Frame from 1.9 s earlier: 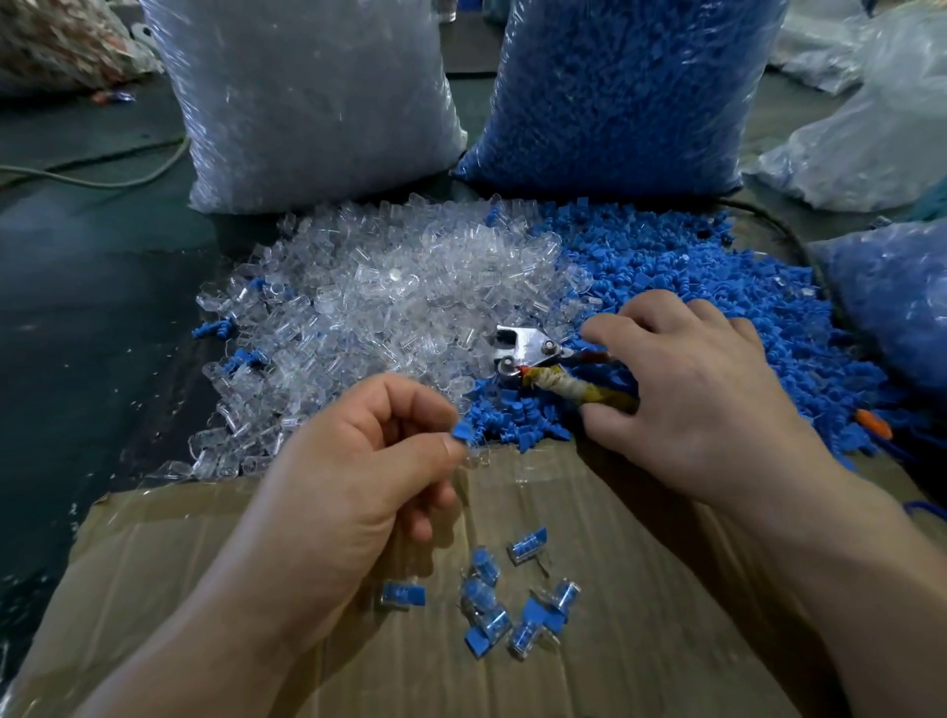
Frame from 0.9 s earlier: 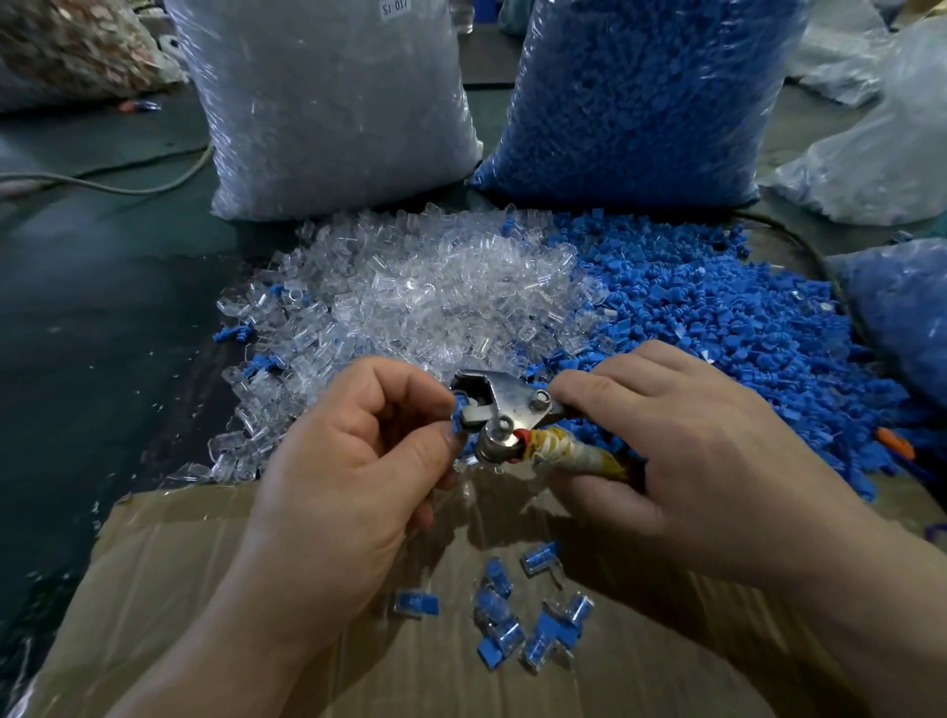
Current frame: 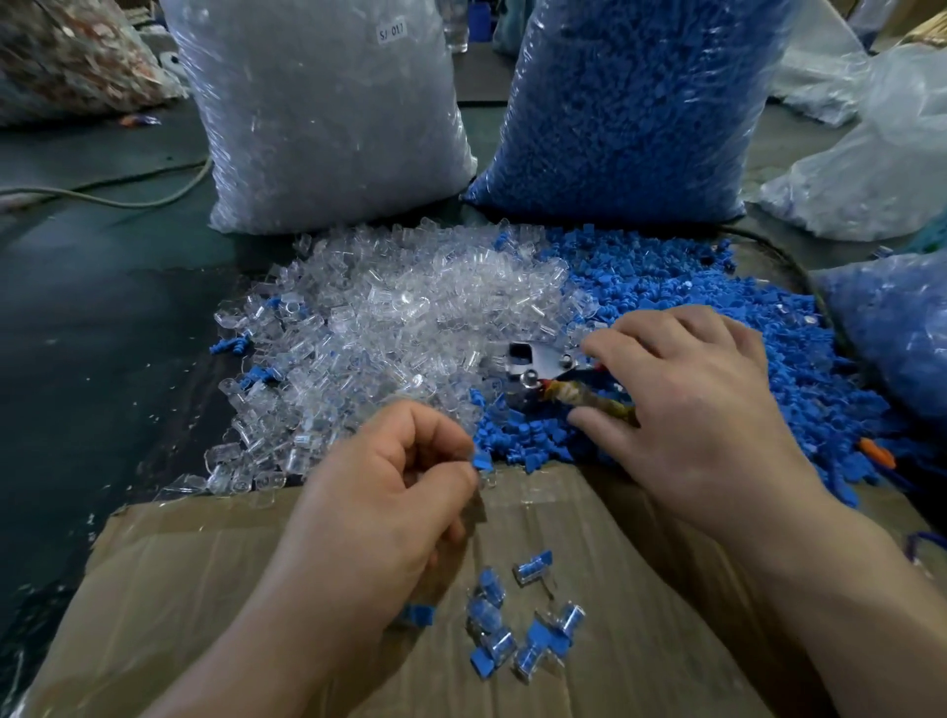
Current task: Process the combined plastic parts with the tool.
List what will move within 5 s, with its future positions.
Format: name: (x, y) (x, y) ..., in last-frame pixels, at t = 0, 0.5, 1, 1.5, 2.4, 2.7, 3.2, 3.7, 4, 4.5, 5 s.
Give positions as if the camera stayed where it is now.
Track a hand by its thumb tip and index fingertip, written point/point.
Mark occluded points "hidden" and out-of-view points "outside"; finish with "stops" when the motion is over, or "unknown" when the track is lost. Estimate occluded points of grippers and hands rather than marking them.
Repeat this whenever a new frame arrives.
metal pliers with taped handles: (570, 380) (577, 387) (577, 387) (577, 387) (577, 387) (577, 387) (577, 387) (577, 387) (577, 387) (571, 385) (561, 407)
combined blue and clear plastic part: (479, 462) (476, 432) (517, 495) (508, 591) (492, 580) stops
small blue plastic insert: hidden hidden hidden hidden hidden hidden (535, 411) (486, 444) (473, 445) (482, 455) (444, 418)
small clear plastic cap: hidden hidden hidden hidden hidden hidden (457, 437) (479, 453) (467, 452) (476, 462) (441, 427)
left hand: (469, 466)/(480, 444) (470, 435)/(485, 430) (527, 499)/(527, 484) (512, 578)/(501, 561) (493, 477)/(480, 463) (461, 446)/(475, 397) (464, 438)/(444, 423) (492, 470)/(496, 450) (478, 464)/(472, 437) (477, 471)/(482, 450) (445, 443)/(445, 415)
right hand: (566, 406)/(584, 354) (508, 473)/(502, 455) (515, 476)/(538, 513) (490, 603)/(518, 577) (504, 457)/(527, 457) (529, 441)/(519, 437) (534, 419)/(525, 409) (500, 455)/(484, 450) (543, 445)/(531, 352) (585, 424)/(591, 354) (582, 450)/(562, 390)

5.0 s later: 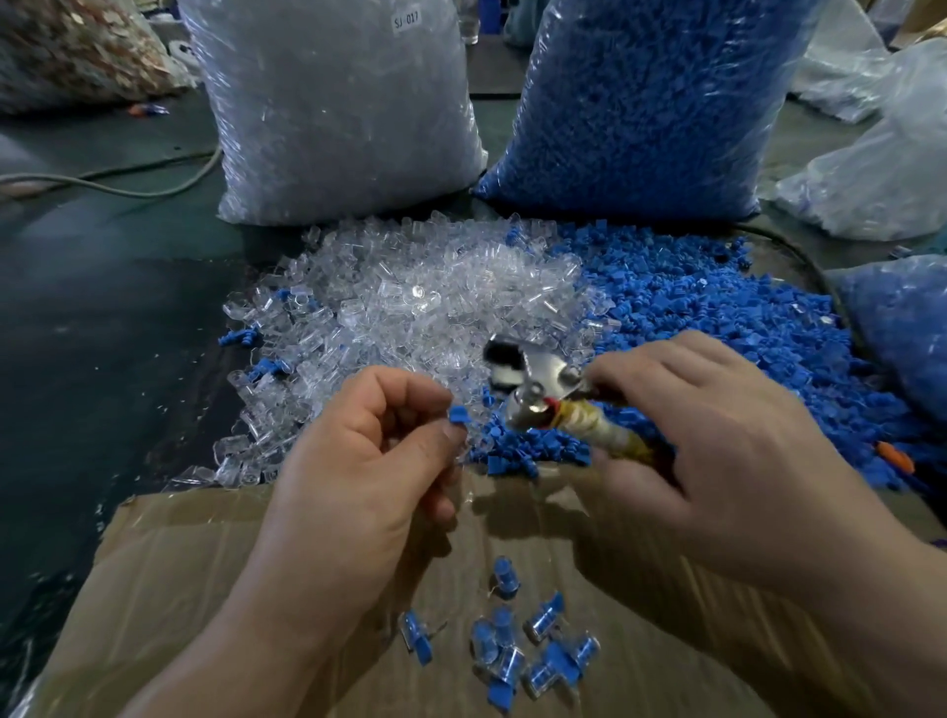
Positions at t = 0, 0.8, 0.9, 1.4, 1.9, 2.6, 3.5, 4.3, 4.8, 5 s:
metal pliers with taped handles: (577, 406) (565, 445) (565, 445) (573, 393) (601, 383) stops
small blue plastic insert: (457, 415) (481, 430) (481, 430) (481, 451) (498, 460) (535, 503) (494, 570) stops
small clear plastic cap: (454, 423) hidden hidden hidden hidden (522, 500) (491, 575) stops
small blue plastic insert: hidden hidden hidden hidden hidden hidden hidden hidden (537, 412) (522, 432)
small clear plastic cap: hidden hidden hidden hidden hidden hidden hidden hidden (453, 429) (471, 446)
left hand: (460, 440)/(459, 412) (483, 461)/(487, 421) (480, 461)/(487, 418) (472, 459)/(484, 437) (490, 458)/(501, 438) (536, 523)/(539, 485) (495, 481)/(493, 411) (480, 467)/(477, 465) (460, 432)/(443, 419) (490, 447)/(470, 449)
right hand: (599, 450)/(577, 389) (581, 494)/(558, 418) (580, 494)/(564, 436) (575, 442)/(598, 363) (500, 468)/(521, 466) (533, 491)/(558, 550) (487, 470)/(514, 461) (532, 438)/(522, 442) (543, 420)/(534, 413) (522, 436)/(519, 425)

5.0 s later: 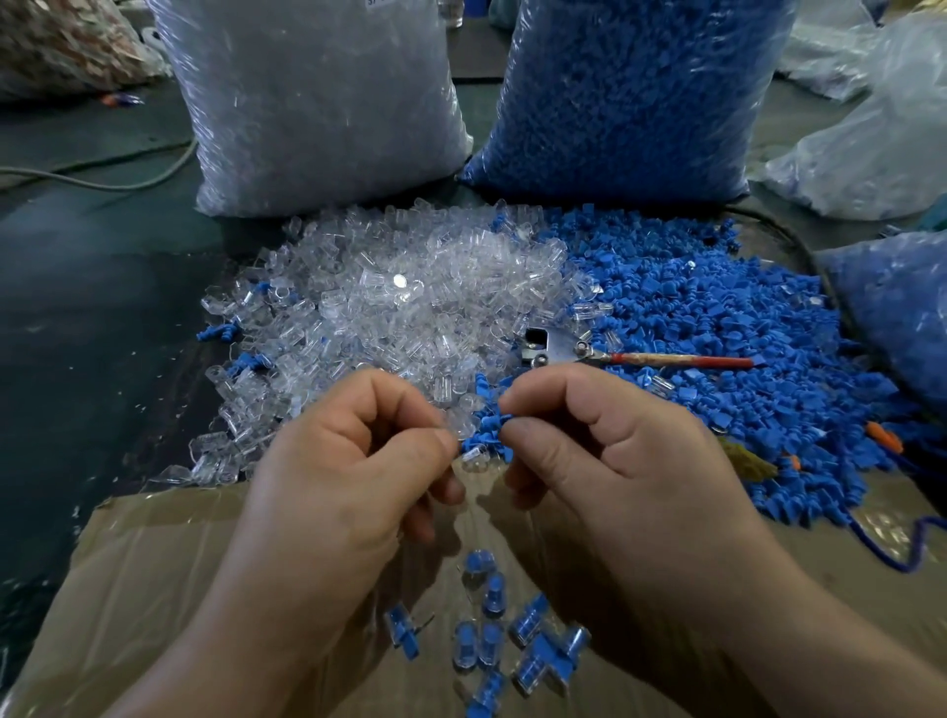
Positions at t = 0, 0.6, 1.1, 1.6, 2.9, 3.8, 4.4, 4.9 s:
metal pliers with taped handles: (582, 357) (582, 357) (582, 357) (584, 369) (529, 419) (561, 377) (569, 365) (569, 365)
small blue plastic insert: (503, 419) (471, 436) (474, 434) (439, 416) (436, 410) (466, 442) (498, 440) (521, 482)
small clear plastic cap: (451, 435) (461, 436) (449, 430) (438, 425) (433, 421) (466, 437) (489, 449) (510, 482)
left hand: (470, 435)/(450, 438) (464, 454)/(462, 467) (494, 475)/(500, 433) (440, 438)/(451, 420) (429, 425)/(438, 403) (461, 452)/(474, 433) (484, 446)/(504, 426) (524, 501)/(533, 470)
right hand: (503, 423)/(499, 412) (478, 431)/(474, 429) (500, 459)/(471, 428) (592, 417)/(605, 327) (563, 472)/(530, 382) (567, 423)/(587, 352) (507, 437)/(527, 459) (533, 497)/(563, 550)

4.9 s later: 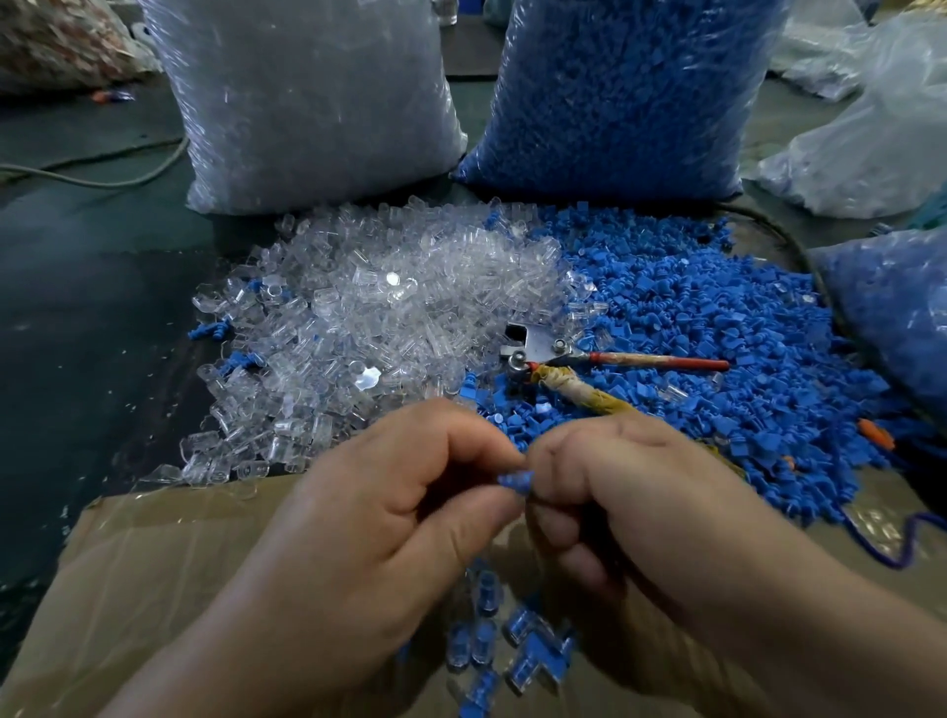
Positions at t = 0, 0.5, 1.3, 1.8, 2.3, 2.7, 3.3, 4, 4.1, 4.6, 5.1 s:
metal pliers with taped handles: (568, 372) (568, 372) (568, 372) (568, 372) (568, 372) (568, 372) (568, 372) (576, 318) (529, 379) (525, 423) (532, 426)
small blue plastic insert: (516, 481) (499, 512) (474, 555) stops
small clear plastic cap: (505, 481) (491, 513) (470, 564) stops
small blue plastic insert: hidden hidden hidden (478, 428) (478, 444) (468, 444) (466, 426) (427, 399) (427, 396) (438, 408) (444, 409)
small clear plastic cap: hidden hidden hidden (466, 448) (462, 460) (458, 466) (459, 436) (424, 408) (423, 404) hidden hidden
left hand: (519, 501)/(528, 470) (501, 546)/(488, 537) (442, 432)/(457, 388) (483, 470)/(481, 400) (479, 465)/(496, 414) (490, 487)/(470, 424) (477, 458)/(459, 424) (440, 429)/(437, 404) (435, 424)/(432, 401) (445, 456)/(451, 406) (456, 416)/(451, 405)
right hand: (529, 496)/(559, 549) (489, 487)/(522, 443) (493, 422)/(486, 422) (488, 435)/(469, 420) (475, 457)/(476, 418) (463, 457)/(474, 435) (544, 422)/(551, 325) (594, 385)/(587, 326) (572, 439)/(549, 385) (578, 482)/(538, 390) (550, 484)/(537, 422)

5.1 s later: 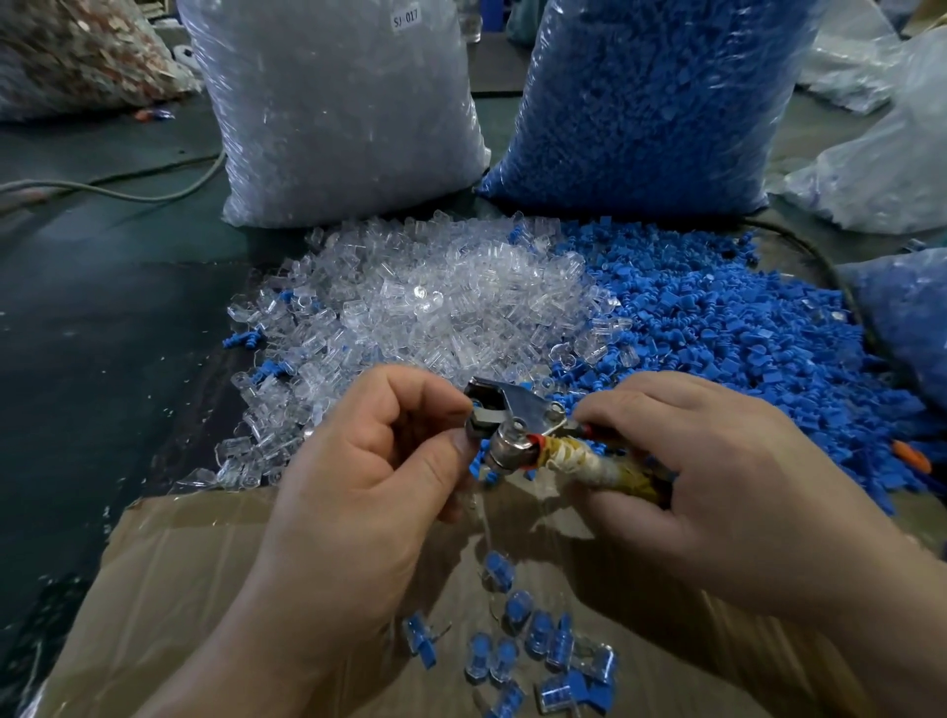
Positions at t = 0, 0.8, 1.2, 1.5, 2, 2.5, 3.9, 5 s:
metal pliers with taped handles: (559, 441) (596, 387) stops
small blue plastic insert: (472, 422) (500, 457) (504, 447) (522, 510) (528, 566) stops
small clear plastic cap: hidden hidden hidden (507, 508) (538, 568) stops
small blue plastic insert: hidden hidden hidden hidden hidden hidden (532, 408) (511, 449)
small clear plastic cap: hidden hidden hidden hidden hidden hidden (453, 411) (503, 446)
left hand: (482, 429)/(479, 418) (495, 463)/(502, 437) (499, 413)/(483, 491) (513, 524)/(510, 496) (497, 502)/(483, 489) (496, 480)/(506, 460) (466, 438)/(455, 384) (511, 477)/(511, 430)
right hand: (575, 498)/(560, 436) (506, 470)/(520, 461) (510, 450)/(526, 470) (534, 512)/(564, 565) (486, 494)/(526, 457) (487, 463)/(517, 470) (538, 409)/(522, 411) (518, 440)/(507, 433)

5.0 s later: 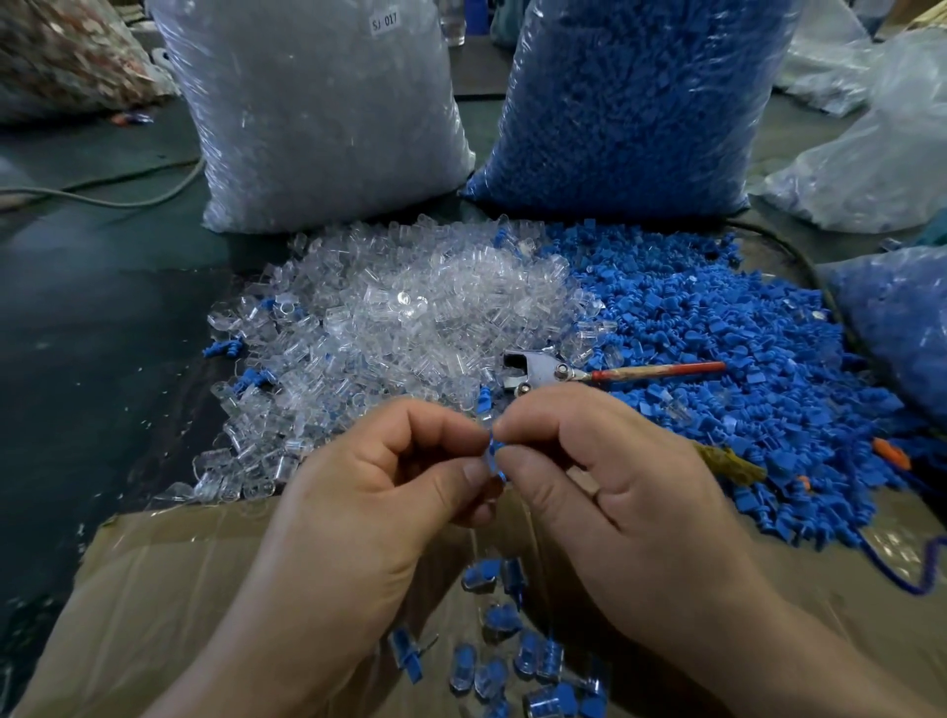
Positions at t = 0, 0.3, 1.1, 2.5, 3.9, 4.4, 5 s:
metal pliers with taped handles: (568, 378) (568, 378) (568, 378) (535, 447) (582, 387) stops
small blue plastic insert: (494, 457) (489, 457) (468, 442) (446, 433) (492, 468) (484, 523) (475, 583)
small clear plastic cap: (485, 454) (480, 451) (464, 452) hidden hidden hidden (470, 592)
left hand: (494, 487)/(494, 438) (479, 470)/(483, 422) (467, 471)/(470, 436) (445, 462)/(454, 428) (502, 449)/(483, 480) (500, 573)/(497, 569) (481, 490)/(471, 420)
right hand: (501, 448)/(490, 440) (500, 452)/(483, 443) (555, 427)/(574, 303) (552, 495)/(540, 440) (484, 480)/(522, 521) (477, 500)/(497, 444) (485, 477)/(518, 477)

